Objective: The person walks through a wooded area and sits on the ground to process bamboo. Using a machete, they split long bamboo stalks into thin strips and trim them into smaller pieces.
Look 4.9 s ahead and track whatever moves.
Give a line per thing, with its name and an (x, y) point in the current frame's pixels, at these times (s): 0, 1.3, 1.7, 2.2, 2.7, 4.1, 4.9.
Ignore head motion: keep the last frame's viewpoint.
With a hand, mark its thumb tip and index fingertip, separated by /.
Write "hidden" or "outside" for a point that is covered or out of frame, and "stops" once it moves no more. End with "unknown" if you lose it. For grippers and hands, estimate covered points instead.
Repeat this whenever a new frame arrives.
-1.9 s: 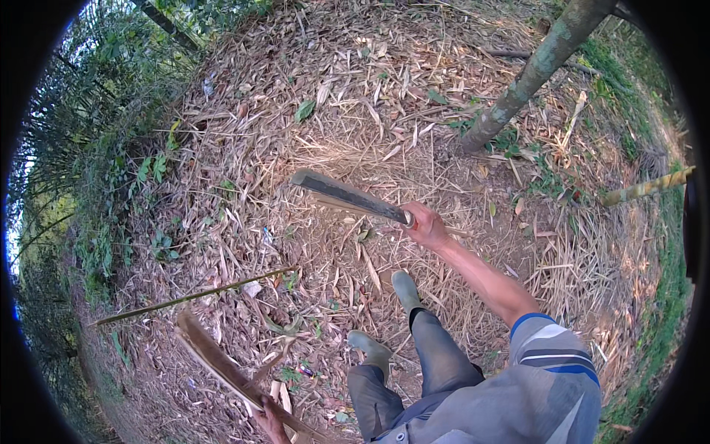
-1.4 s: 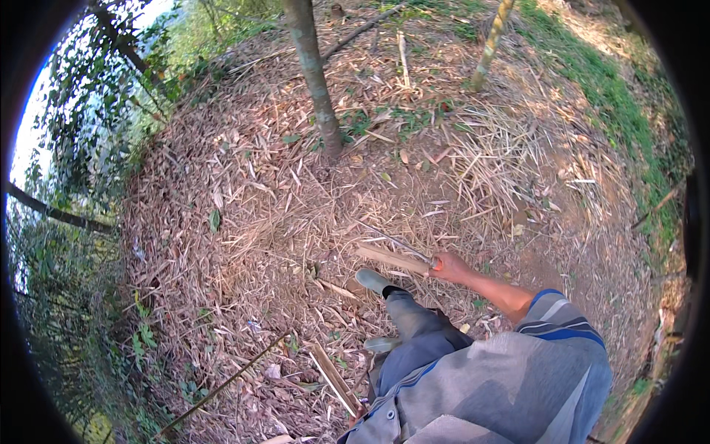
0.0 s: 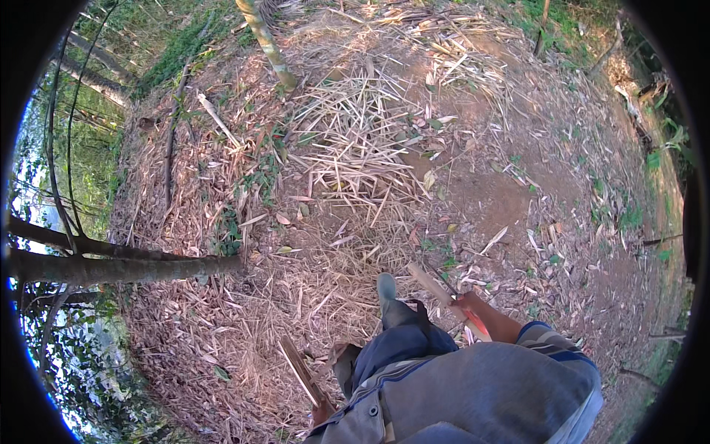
machete with orange handle: (457, 295) (371, 320) (346, 281) (334, 200) (320, 159) (280, 158) (294, 165)
pale wide bamboo slat: (446, 297) (367, 297) (340, 260) (326, 203) (315, 165) (276, 161) (291, 163)
long brownish bamboo slats: (308, 383) (220, 245) (219, 254) (224, 248) (213, 210) (199, 165) (238, 101)
left hand: (322, 396)/(325, 397) (224, 252)/(226, 258) (221, 257)/(224, 264) (226, 250)/(228, 260) (216, 212)/(216, 216) (196, 171)/(197, 173) (229, 109)/(230, 107)
right hand: (447, 306)/(458, 302) (361, 307)/(368, 317) (335, 274)/(341, 283) (326, 211)/(342, 218) (314, 167)/(326, 171) (263, 164)/(282, 172) (277, 163)/(289, 178)

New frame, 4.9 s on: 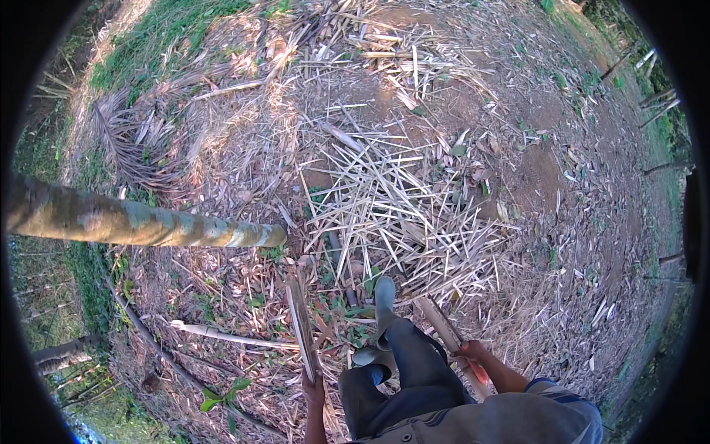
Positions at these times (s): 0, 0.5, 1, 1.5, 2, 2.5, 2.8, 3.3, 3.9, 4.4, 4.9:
machete with orange handle: (457, 337) (449, 347) (434, 349) (444, 324) (434, 263) (366, 199) (356, 191) (349, 167) (323, 181) (364, 158) (385, 186)
pale wide bamboo slat: (450, 339) (440, 349) (428, 341) (435, 315) (424, 251) (357, 195) (345, 187) (338, 171) (313, 182) (348, 167) (373, 190)
long brownish bamboo slats: (306, 350) (240, 262) (240, 72) (183, 77) (141, 132) (158, 106) (171, 101) (198, 85) (205, 102) (262, 75) (305, 90)
thin bamboo strip: hidden (218, 262) (180, 117) (167, 100) hidden hidden hidden hidden hidden (267, 87) (306, 93)
left hand: (320, 373)/(310, 366) (244, 285)/(244, 284) (213, 133)/(209, 134) (181, 95)/(177, 104) (146, 142)/(142, 152) (164, 122)/(158, 134) (174, 118)/(167, 127) (196, 105)/(194, 110) (200, 124)/(201, 124) (249, 97)/(251, 96) (292, 99)/(292, 98)
right hand: (452, 356)/(464, 349) (438, 364)/(449, 357) (422, 364)/(435, 364) (416, 350)/(429, 358) (407, 282)/(430, 291) (344, 211)/(372, 219) (332, 201)/(354, 215) (333, 170)/(347, 188) (304, 182)/(321, 200) (338, 170)/(349, 186) (367, 194)/(371, 207)

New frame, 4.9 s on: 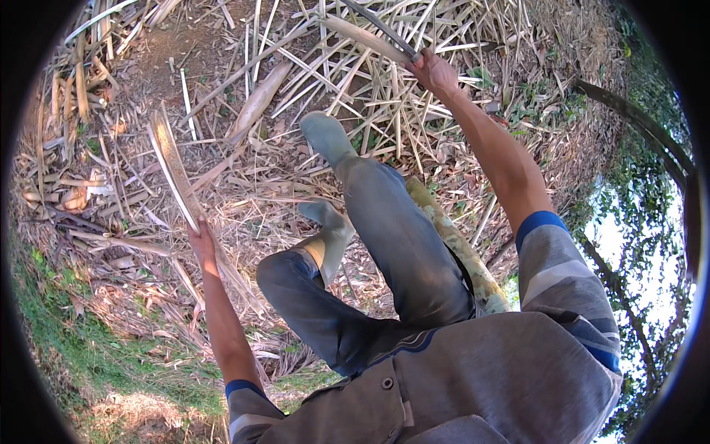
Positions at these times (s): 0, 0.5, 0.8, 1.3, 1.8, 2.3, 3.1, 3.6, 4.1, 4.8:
machete with orange handle: (386, 31) (382, 28) (426, 36) (463, 108) (459, 102) stops
pale wide bamboo slat: (388, 52) (387, 45) (400, 54) (407, 63) stops
long brownish bamboo slats: (196, 216) (196, 178) (200, 174) (191, 172) stops
thin bamboo strip: (180, 194) (185, 169) (189, 169) (169, 169) (155, 189) (133, 195) (167, 174) (235, 98) (161, 205) (141, 213)
left hand: (201, 217)/(195, 214) (203, 190)/(192, 190) (208, 193)/(196, 191) (180, 204)/(174, 199) (162, 185)/(155, 178) (137, 184)/(133, 170) (166, 172)/(159, 165) (236, 113)/(227, 105) (162, 201)/(159, 194) (132, 222)/(130, 225)
right hand: (403, 65)/(423, 63) (401, 61)/(416, 51) (427, 75)/(439, 71) (436, 117)/(445, 125) (434, 118)/(444, 121) (432, 117)/(441, 122) stops

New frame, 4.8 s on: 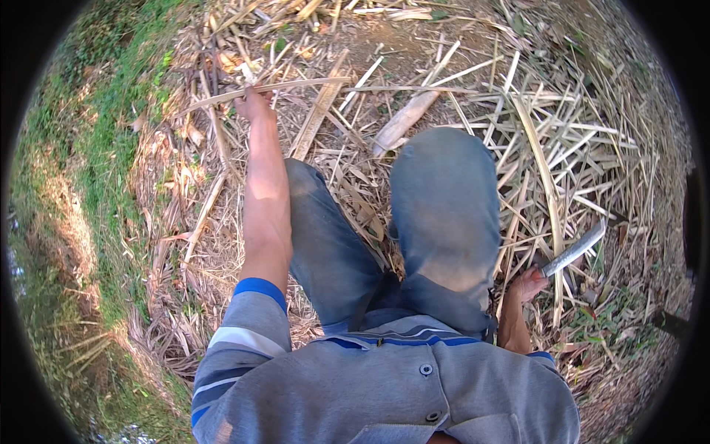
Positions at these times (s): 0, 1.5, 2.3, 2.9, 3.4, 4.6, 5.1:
machete with orange handle: (568, 255) (544, 278) (544, 278) (544, 278) (544, 278) (565, 260) (542, 287)
thin bamboo strip: (261, 89) (240, 107) (203, 122) (236, 105) (245, 94) (296, 108) (297, 92)
left hand: (250, 80)/(245, 85) (208, 104)/(215, 94) (172, 126)/(178, 121) (213, 95)/(218, 90) (196, 101)/(205, 93) (253, 96)/(253, 93) (277, 91)/(278, 87)
right hand: (536, 264)/(540, 276) (491, 81)/(489, 37) (308, 99)/(353, 96) (375, 35)/(397, 18) (336, 94)/(350, 97) (537, 269)/(544, 287) (552, 270)/(552, 276)

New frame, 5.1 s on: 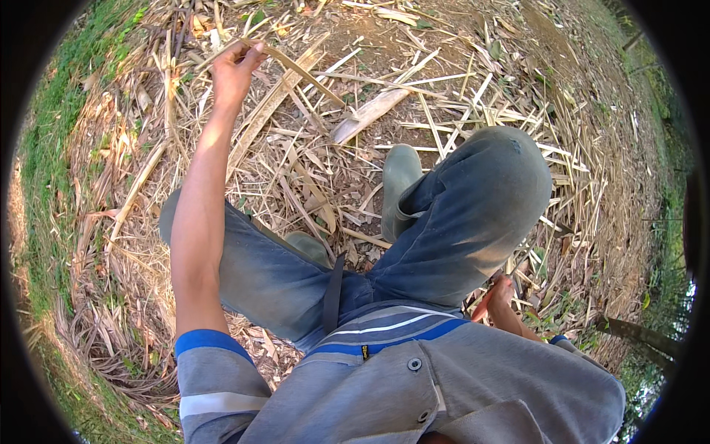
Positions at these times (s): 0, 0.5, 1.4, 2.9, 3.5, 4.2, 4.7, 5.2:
machete with orange handle: (496, 286) (460, 57) (339, 92) (517, 210) (527, 256) (523, 256) (525, 254) (519, 258)
thin bamboo strip: (277, 54) (300, 55) (270, 61) (245, 62) (290, 31) hidden hidden (260, 57)
left hand: (258, 49)/(259, 46) (280, 46)/(281, 39) (257, 61)/(257, 56) (207, 37)/(206, 39) outside unknown
right hand: (497, 274)/(497, 280) (471, 138)/(466, 134) (366, 130)/(372, 131) (486, 246)/(499, 252) (475, 271)/(492, 281) (471, 272)/(487, 283) (479, 271)/(492, 281) (484, 270)/(499, 280)

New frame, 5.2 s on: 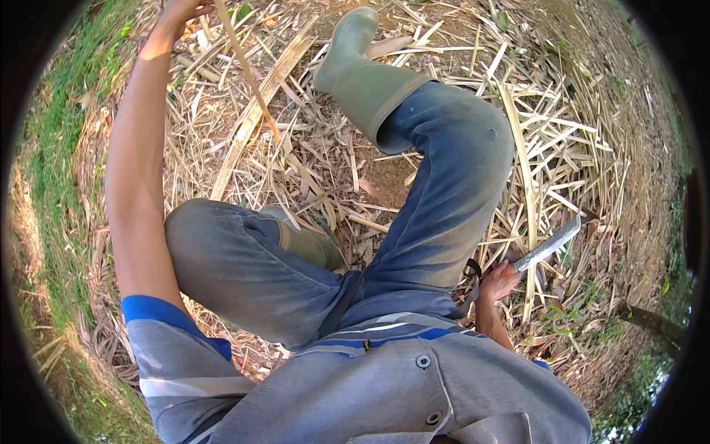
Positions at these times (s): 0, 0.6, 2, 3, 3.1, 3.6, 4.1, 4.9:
machete with orange handle: (544, 250) (541, 250) (571, 106) (280, 133) (270, 135) (291, 126) (301, 102) (224, 109)
thin bamboo strip: (238, 50) (234, 60) (173, 116) (178, 138) (177, 136) (125, 137) (122, 109) (168, 102)
left hand: outside (198, 5)/(202, 9) (145, 116)/(147, 113) (156, 147)/(156, 143) (153, 146)/(154, 142) (73, 152)/(75, 147) (75, 121)/(77, 118) (151, 107)/(154, 102)
right hand: (505, 259)/(520, 269) (505, 260)/(520, 270) (547, 149)/(548, 151) (310, 156)/(316, 150) (312, 161)/(320, 154) (311, 156)/(322, 158) (314, 142)/(320, 142) (264, 147)/(270, 135)

